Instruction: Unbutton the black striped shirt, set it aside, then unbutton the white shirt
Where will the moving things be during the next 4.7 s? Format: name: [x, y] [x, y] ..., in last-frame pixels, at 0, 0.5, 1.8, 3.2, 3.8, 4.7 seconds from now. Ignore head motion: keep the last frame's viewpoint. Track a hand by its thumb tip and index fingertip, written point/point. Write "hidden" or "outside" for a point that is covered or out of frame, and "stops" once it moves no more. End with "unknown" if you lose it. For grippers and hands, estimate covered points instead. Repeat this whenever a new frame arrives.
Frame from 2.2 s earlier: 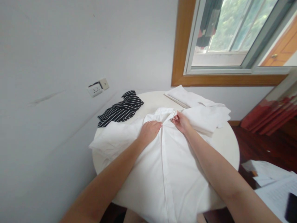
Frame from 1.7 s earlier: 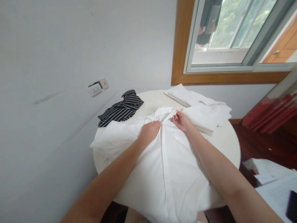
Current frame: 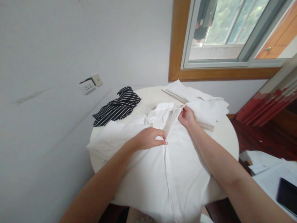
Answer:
white button-up shirt: [165, 157] [166, 158] [169, 157] [166, 151] stops
left hand: [166, 143]/[165, 142] [165, 142]/[164, 143] [171, 175]/[168, 170] [166, 126]/[166, 126] stops
right hand: [181, 106]/[183, 108] [181, 106]/[184, 108] [182, 106]/[184, 107] [168, 123]/[170, 130] [169, 120]/[169, 127] [169, 125]/[169, 129]

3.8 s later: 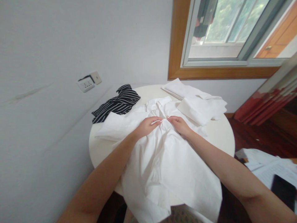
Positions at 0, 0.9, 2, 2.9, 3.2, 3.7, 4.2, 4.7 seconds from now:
left hand: [162, 122]/[164, 121] [162, 123]/[165, 122] [169, 127]/[168, 132] [165, 124]/[163, 122] [166, 122]/[164, 125] [166, 135]/[160, 136] [166, 123]/[165, 126] [166, 126]/[163, 130]
right hand: [167, 118]/[167, 125] [167, 122]/[167, 127] [195, 102]/[186, 105] [177, 115]/[175, 109] [165, 129]/[164, 124] [162, 140]/[167, 138] [165, 127]/[171, 131] [166, 129]/[170, 132]

